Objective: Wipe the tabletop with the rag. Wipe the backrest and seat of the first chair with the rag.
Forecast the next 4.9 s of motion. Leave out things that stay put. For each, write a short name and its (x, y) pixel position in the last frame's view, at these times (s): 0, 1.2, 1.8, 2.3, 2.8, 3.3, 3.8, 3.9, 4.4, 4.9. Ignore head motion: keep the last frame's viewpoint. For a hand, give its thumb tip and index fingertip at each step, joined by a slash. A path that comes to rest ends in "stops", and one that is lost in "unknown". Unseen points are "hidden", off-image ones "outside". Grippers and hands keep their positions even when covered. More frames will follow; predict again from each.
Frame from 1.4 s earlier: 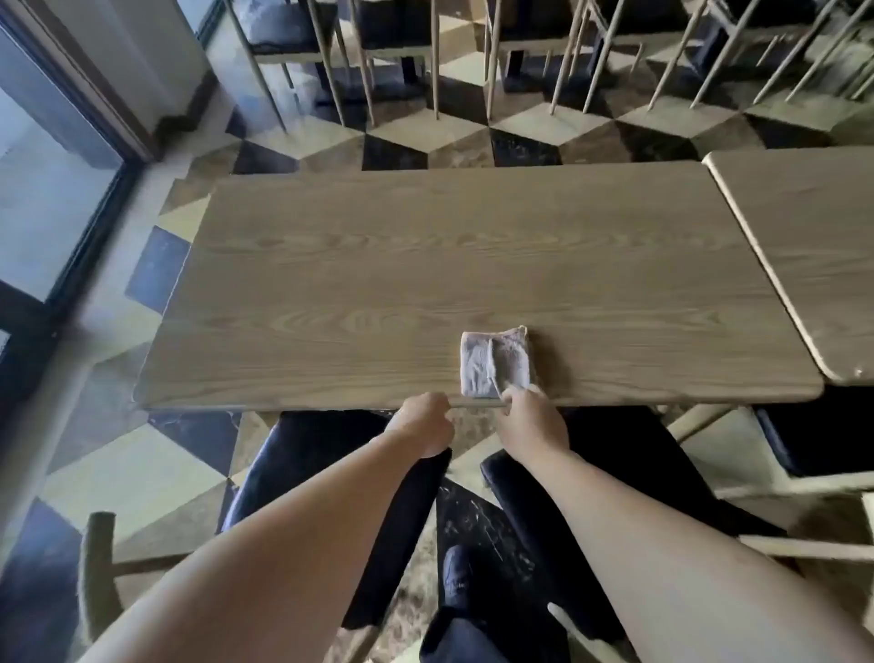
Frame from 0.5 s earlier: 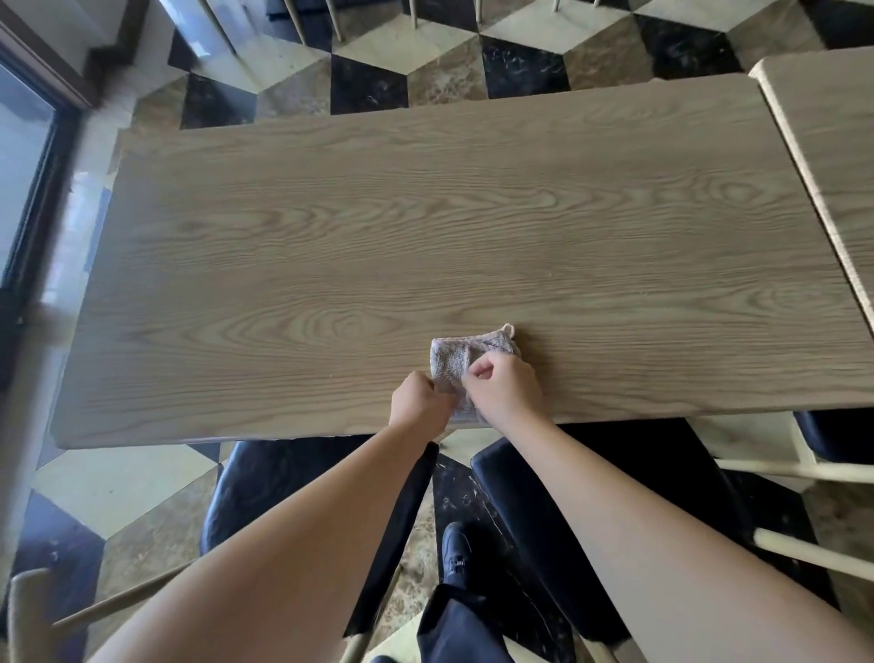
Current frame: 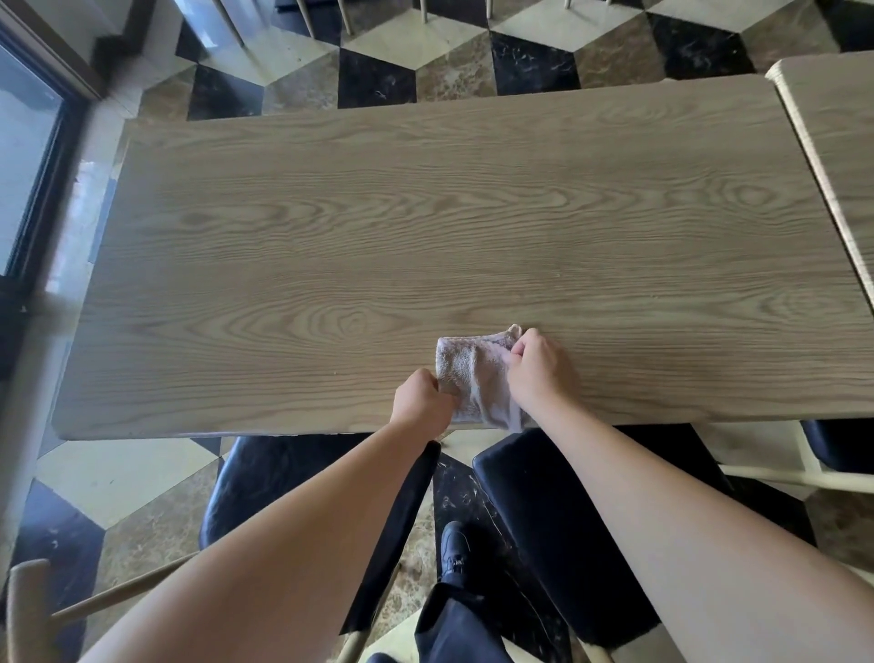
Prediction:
small pale gray rag: (479, 377) (250, 589) outside outside outside outside outside outside outside outside
left hand: (453, 392)/(440, 391) (195, 549)/(204, 556) outside outside outside outside outside outside outside outside/(5, 629)
right hand: (513, 352)/(517, 356) (261, 576)/(282, 556) (2, 620)/(35, 588) outside outside outside outside/(0, 548) (4, 609)/outside outside outside

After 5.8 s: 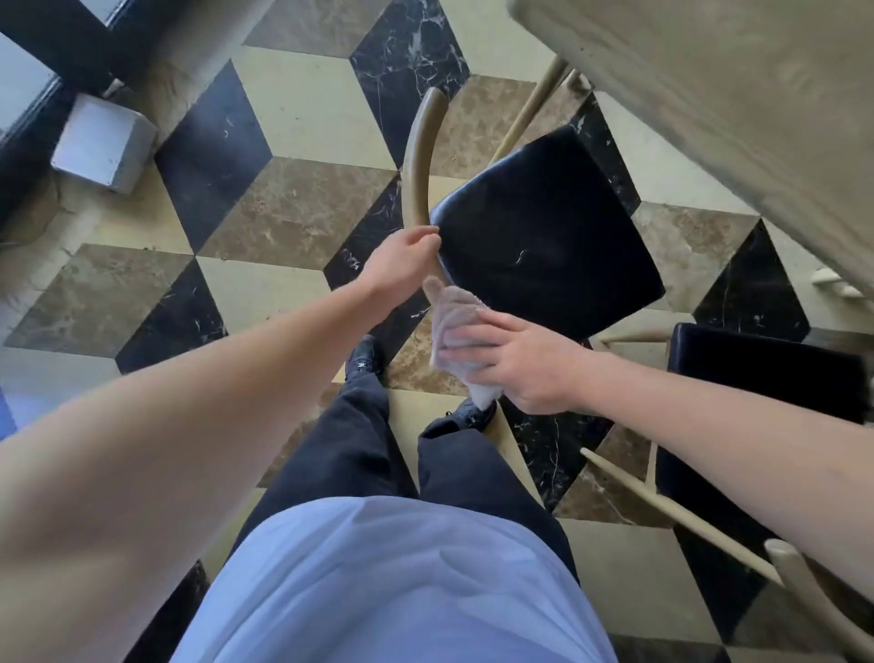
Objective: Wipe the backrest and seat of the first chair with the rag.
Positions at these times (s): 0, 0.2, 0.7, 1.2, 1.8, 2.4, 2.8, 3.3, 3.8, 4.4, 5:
small pale gray rag: (462, 339) (545, 399) (618, 336) (445, 176) (434, 207) (428, 204) (423, 202) (448, 209) (563, 347) (529, 391) (520, 367)
left hand: (439, 240)/(448, 237) (465, 312)/(471, 293) (432, 214)/(435, 168) (447, 146)/(471, 115) (444, 153)/(468, 153) (460, 141)/(473, 140) (462, 142)/(473, 142) (455, 152)/(467, 137) (556, 354)/(545, 334) (562, 357)/(541, 338) (556, 355)/(534, 339)
right hand: (500, 387)/(464, 377) (608, 440)/(545, 427) (629, 339)/(614, 318) (434, 204)/(434, 165) (429, 243)/(437, 197) (428, 202)/(426, 179) (412, 206)/(418, 186) (443, 231)/(444, 207) (552, 371)/(551, 338) (526, 390)/(513, 383) (515, 384)/(514, 351)

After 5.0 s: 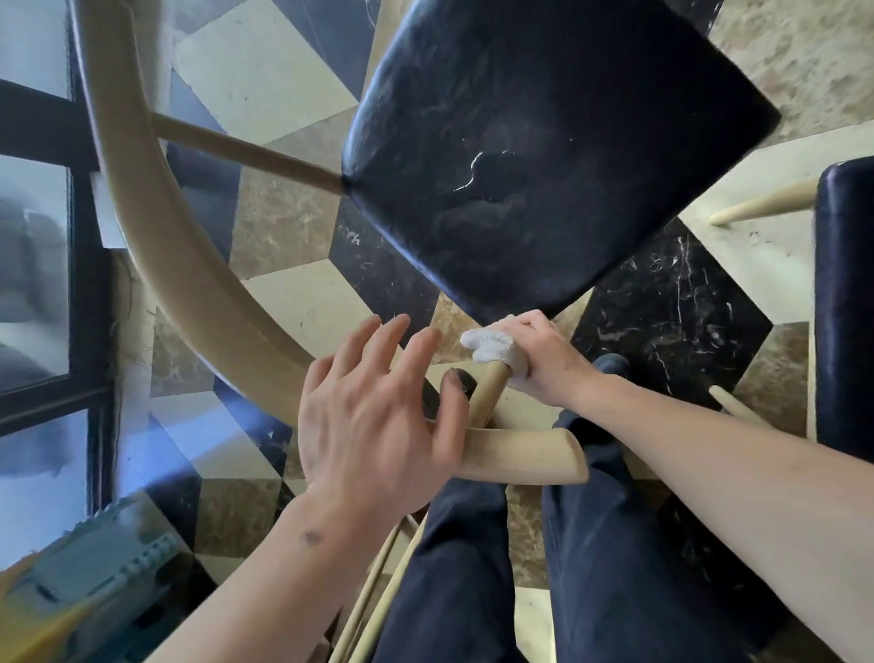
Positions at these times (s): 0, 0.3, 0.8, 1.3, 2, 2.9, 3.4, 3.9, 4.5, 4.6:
small pale gray rag: (496, 349) (467, 411) (579, 274) outside (663, 61) (501, 290) (663, 107) (489, 35) (384, 236) (381, 225)
left hand: (443, 373)/(426, 340) (446, 383)/(429, 338) (480, 412)/(472, 368) (419, 128)/(466, 58) (408, 137)/(470, 73) (412, 124)/(472, 72) outside outside outside outside
right hand: (497, 374)/(476, 329) (443, 402)/(457, 397) (567, 306)/(577, 302) outside (645, 120)/(665, 33) (469, 302)/(522, 290) (608, 117)/(684, 93) (455, 73)/(472, 5) (386, 266)/(372, 229) (385, 246)/(369, 230)

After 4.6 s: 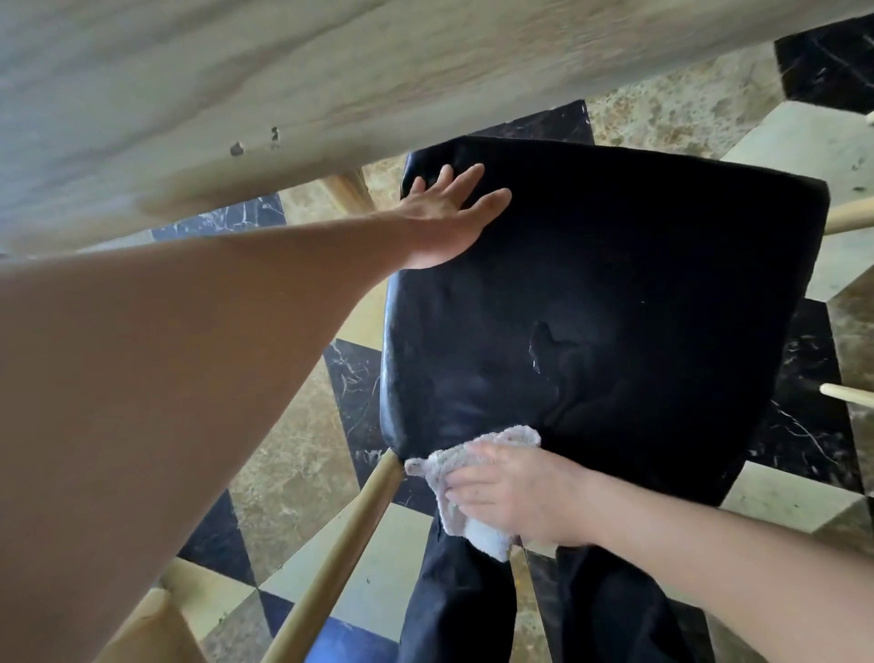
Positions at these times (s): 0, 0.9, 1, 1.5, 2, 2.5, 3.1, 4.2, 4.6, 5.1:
small pale gray rag: (475, 485) (548, 181) (552, 182) (554, 340) (616, 488) (692, 216) (707, 390) (641, 511) (701, 334) (853, 347)
left hand: (505, 195)/(482, 166) (461, 314)/(476, 263) (468, 315)/(477, 263) (468, 318)/(477, 264) (469, 320)/(477, 265) (465, 318)/(472, 262) (470, 317)/(472, 262) (473, 313)/(483, 261) (476, 323)/(476, 267) (735, 335)/(703, 254)
right hand: (501, 510)/(462, 497) (561, 224)/(544, 166) (570, 222)/(552, 167) (566, 391)/(533, 335) (671, 492)/(609, 501) (692, 280)/(668, 222) (776, 394)/(690, 396) (695, 514)/(625, 513) (760, 362)/(685, 308) outside

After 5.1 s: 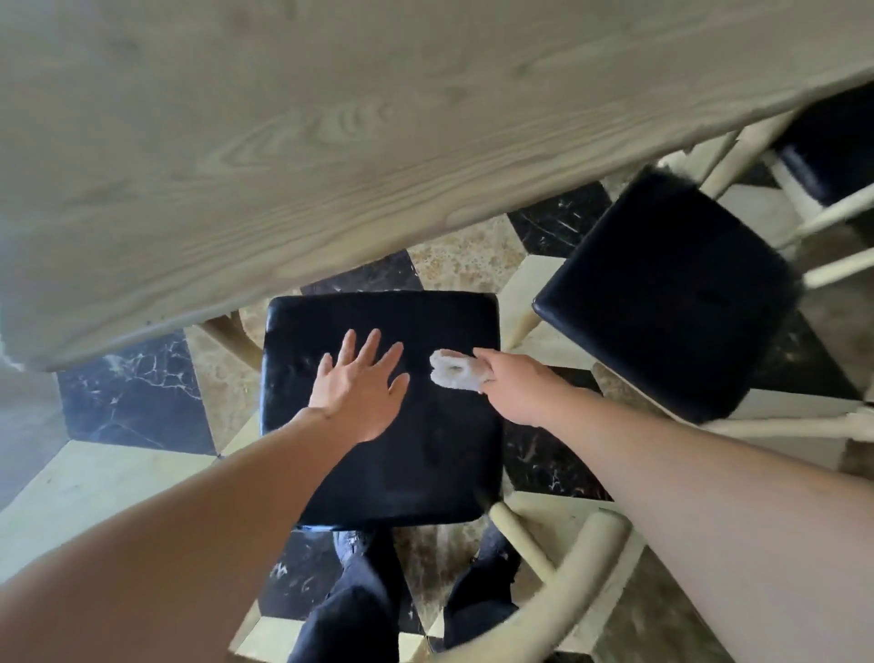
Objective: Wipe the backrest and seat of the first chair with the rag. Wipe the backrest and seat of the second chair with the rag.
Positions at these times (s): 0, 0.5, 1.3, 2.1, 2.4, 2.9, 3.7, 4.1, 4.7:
small pale gray rag: (460, 370) (752, 472) outside outside outside outside outside outside outside
left hand: (403, 372)/(396, 339) (695, 454)/(723, 293) outside outside outside outside outside outside outside
right hand: (483, 377)/(475, 344) (764, 476)/(681, 393) outside outside outside outside outside outside outside

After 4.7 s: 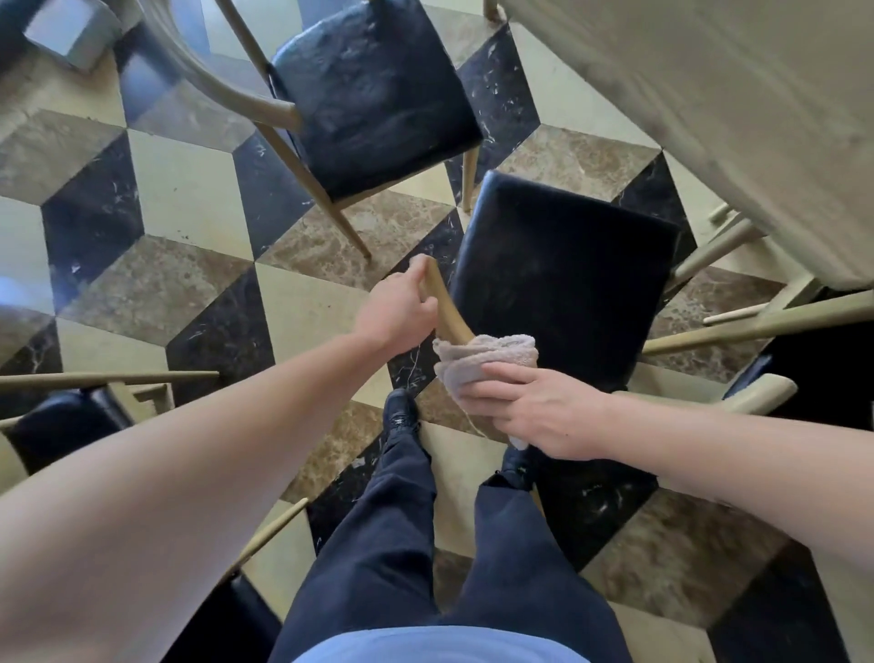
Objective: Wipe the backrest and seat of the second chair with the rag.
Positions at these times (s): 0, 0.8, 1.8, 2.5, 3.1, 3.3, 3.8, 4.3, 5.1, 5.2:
small pale gray rag: (483, 373) (857, 392) (443, 260) (458, 320) (449, 338) (445, 332) (444, 336) (444, 340) (717, 350) (736, 366)
left hand: (426, 294)/(426, 256) (551, 395)/(539, 376) (415, 241)/(434, 247) (441, 245)/(449, 254) (451, 255)/(448, 245) (452, 248)/(447, 244) (450, 250)/(446, 238) (449, 254)/(442, 242) (614, 383)/(606, 364) (627, 386)/(613, 370)
right hand: (508, 426)/(475, 404) outside/(827, 403) (436, 270)/(425, 261) (477, 331)/(436, 295) (446, 347)/(432, 333) (442, 346)/(432, 325) (425, 340)/(431, 325) (440, 350)/(430, 337) (712, 375)/(702, 349) (722, 391)/(716, 365)

